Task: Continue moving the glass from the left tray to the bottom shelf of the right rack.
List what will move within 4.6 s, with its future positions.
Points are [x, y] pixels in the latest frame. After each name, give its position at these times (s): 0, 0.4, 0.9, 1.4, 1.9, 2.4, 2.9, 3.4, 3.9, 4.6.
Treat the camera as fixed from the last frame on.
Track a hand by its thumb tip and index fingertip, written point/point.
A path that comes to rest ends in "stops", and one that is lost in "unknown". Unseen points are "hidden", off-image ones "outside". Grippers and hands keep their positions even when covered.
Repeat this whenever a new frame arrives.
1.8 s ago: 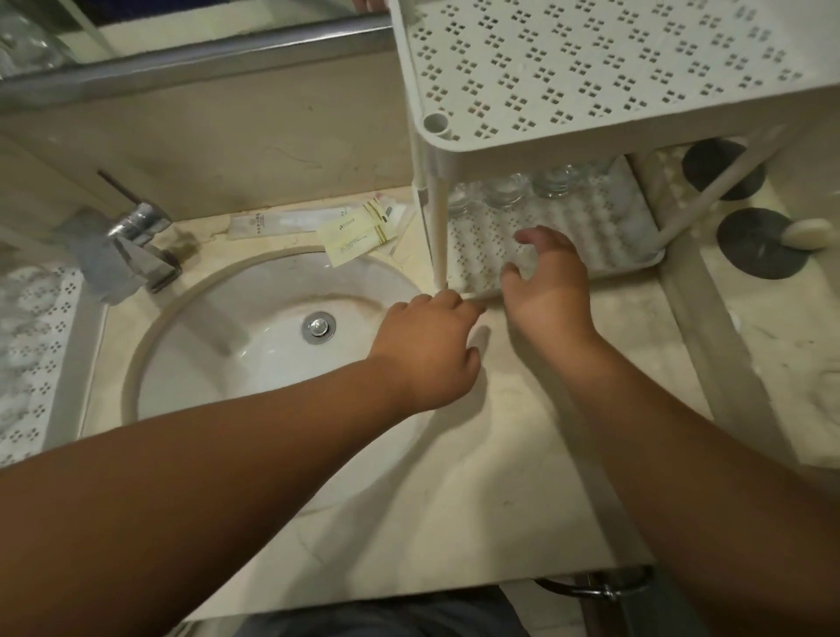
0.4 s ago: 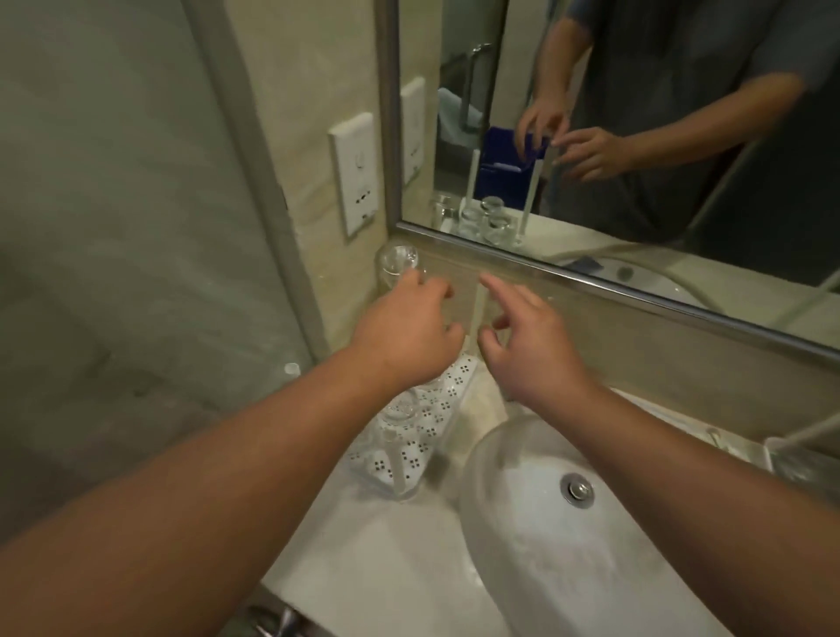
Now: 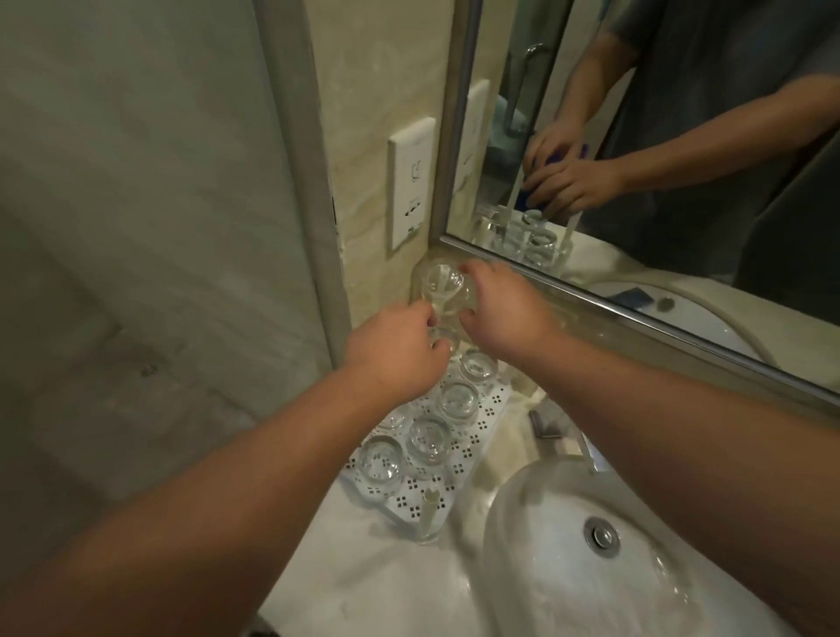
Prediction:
clear drinking glass: [444, 286] [427, 283] [432, 278] [446, 267] [460, 349] [489, 421] [561, 425] [614, 436] [794, 549] outside
left hand: [445, 331]/[435, 319] [425, 323]/[416, 313] [421, 332]/[420, 319] [418, 327]/[415, 308] [432, 321]/[497, 385] [474, 344]/[529, 420] [580, 354]/[545, 364] [665, 434]/[581, 330] [824, 582]/[759, 449] outside
right hand: [464, 307]/[461, 261] [423, 308]/[429, 251] [430, 299]/[433, 255] [438, 291]/[444, 231] [448, 379]/[456, 294] [483, 462]/[480, 376] [528, 458]/[586, 351] [546, 472]/[641, 370] [684, 569]/[775, 485] outside

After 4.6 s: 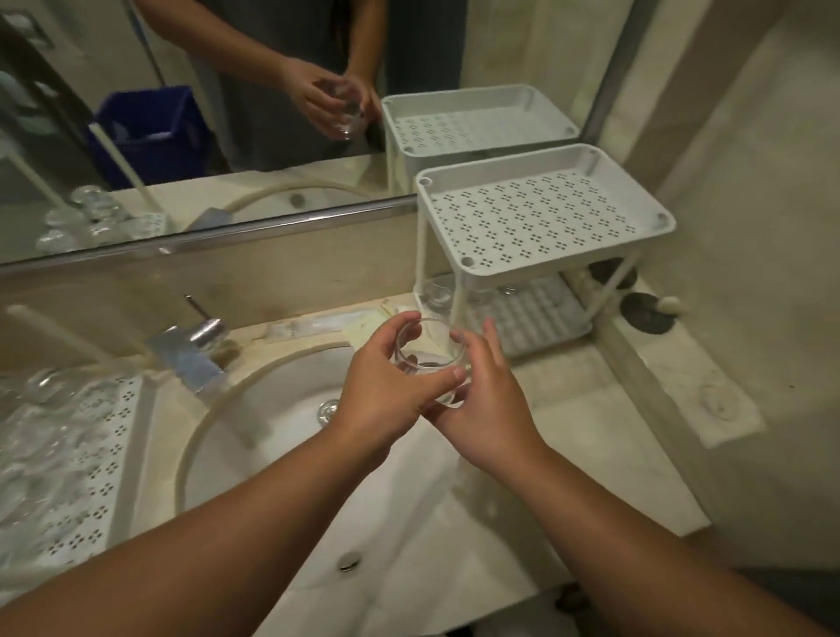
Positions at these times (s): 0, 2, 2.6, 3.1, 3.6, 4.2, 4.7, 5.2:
clear drinking glass: [429, 352] [535, 309] [541, 300] [541, 300] [550, 292] stops
left hand: [465, 373]/[425, 309] [556, 317]/[526, 284] [556, 313]/[523, 285] [542, 307]/[528, 294] [542, 319]/[548, 288] [530, 324]/[537, 295] [476, 370]/[485, 338] [311, 433]/[318, 394]
right hand: [412, 404]/[445, 335] [548, 297]/[549, 301] [566, 304]/[565, 298] [558, 320]/[557, 302] [553, 320]/[560, 292] [555, 326]/[552, 299] [501, 361]/[493, 342] [346, 415]/[337, 396]

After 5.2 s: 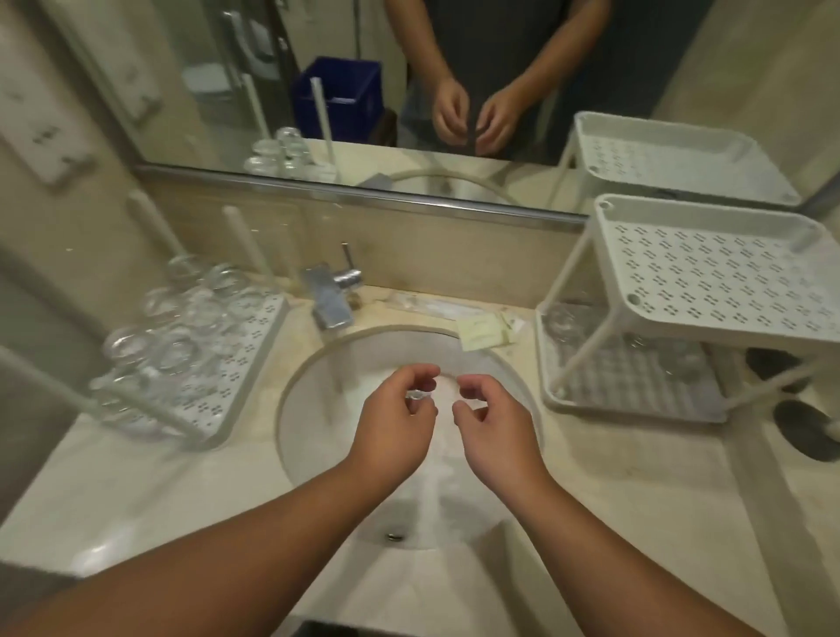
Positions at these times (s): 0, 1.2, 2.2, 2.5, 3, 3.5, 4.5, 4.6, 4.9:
clear drinking glass: [121, 398] [121, 398] [110, 389] [72, 370] [23, 313] [15, 292] [45, 297] [52, 298] [114, 307]
left hand: [421, 403]/[441, 371] [60, 401]/[58, 364] [123, 396]/[97, 359] [92, 382]/[58, 332] [60, 337]/[14, 265] [58, 323]/[13, 224] [109, 361]/[69, 247] [112, 367]/[70, 262] [170, 370]/[101, 283]
right hand: [457, 401]/[454, 380] [138, 357]/[131, 332] [164, 370]/[155, 356] [153, 373]/[138, 337] [132, 322]/[165, 305] [156, 282]/[65, 316] outside/[38, 216] outside/[31, 219] [18, 355]/[87, 228]

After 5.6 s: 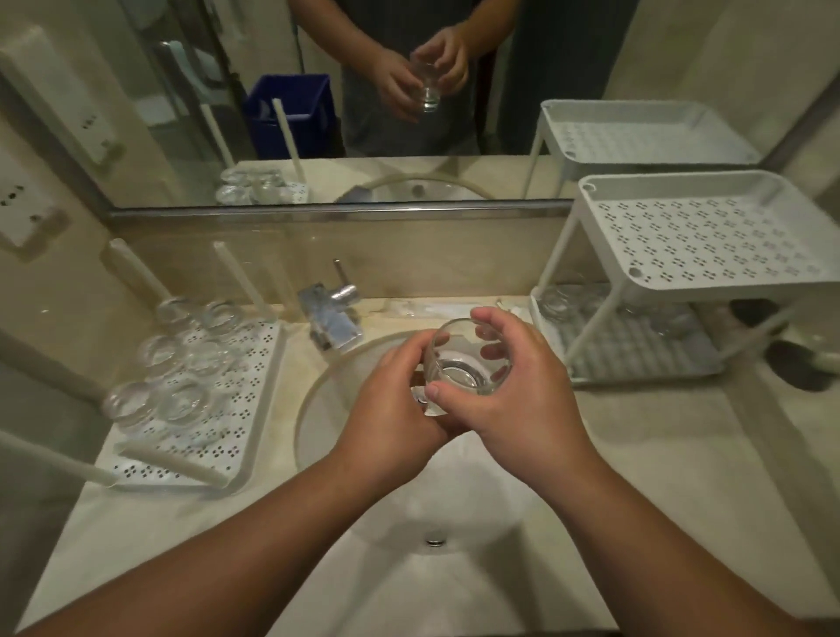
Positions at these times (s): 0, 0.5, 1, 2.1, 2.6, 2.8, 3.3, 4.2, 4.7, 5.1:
clear drinking glass: [465, 363] [633, 380] [639, 336] [592, 341] [581, 329] [579, 325] [576, 326] [580, 325] hidden hidden
left hand: [483, 420]/[462, 337] [600, 425]/[588, 357] [579, 417]/[555, 359] [566, 411]/[575, 374] [557, 406]/[576, 373] [558, 403]/[576, 373] [559, 402]/[576, 373] [534, 412]/[531, 372] [391, 400]/[383, 359] [194, 370]/[187, 332]
right hand: [424, 391]/[466, 308] [598, 393]/[636, 342] [609, 347]/[645, 314] [587, 358]/[605, 318] [572, 346]/[592, 314] [569, 341]/[591, 311] [565, 341]/[583, 309] [586, 381]/[595, 360] [428, 406]/[427, 381] [264, 399]/[256, 374]

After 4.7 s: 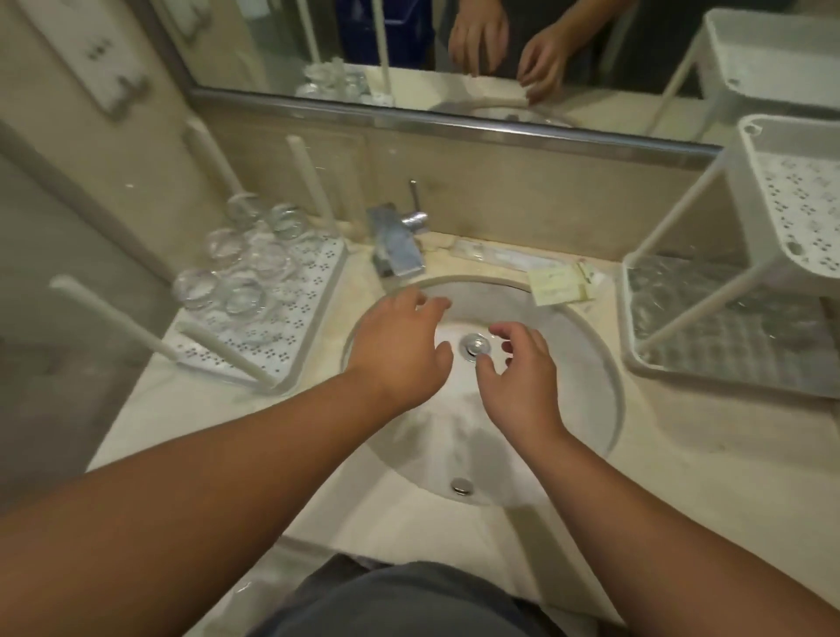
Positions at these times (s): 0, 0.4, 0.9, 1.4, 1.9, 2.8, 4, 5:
clear drinking glass: [245, 298] [245, 298] [245, 298] [238, 304] [234, 289] [21, 217] [226, 232] [686, 360]
left hand: [445, 340]/[444, 296] [252, 264]/[250, 223] [148, 280]/[156, 255] [161, 305]/[172, 278] [155, 308]/[153, 279] outside/[119, 229] [236, 285]/[200, 167] [685, 409]/[693, 308]
right hand: [482, 355]/[487, 329] [317, 311]/[312, 284] [241, 317]/[219, 275] [230, 325]/[226, 281] [220, 314]/[217, 266] [22, 262]/outside [230, 319]/[250, 151] [643, 397]/[713, 321]

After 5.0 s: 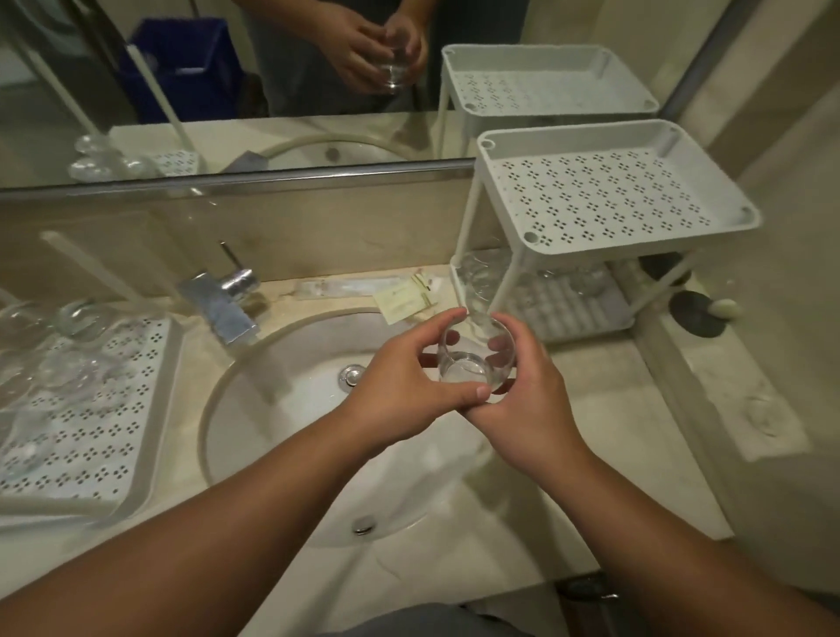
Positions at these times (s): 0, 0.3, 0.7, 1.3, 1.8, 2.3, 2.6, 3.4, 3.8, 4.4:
clear drinking glass: [475, 355] [536, 351] [565, 332] [554, 301] [537, 304] [532, 294] [530, 287] [533, 289] [531, 292] hidden
left hand: [486, 396]/[470, 308] [538, 381]/[518, 303] [533, 324]/[503, 287] [523, 342]/[488, 300] [524, 343]/[488, 300] [519, 348]/[487, 301] [516, 350]/[488, 299] [501, 350]/[481, 299] [455, 368]/[433, 311] [249, 404]/[221, 325]
right hand: [452, 398]/[488, 314] [514, 388]/[544, 318] [532, 355]/[574, 301] [532, 319]/[562, 278] [518, 322]/[544, 283] [514, 312]/[543, 273] [513, 304]/[542, 270] [514, 308]/[549, 267] [507, 351]/[539, 308] [297, 429]/[318, 334]

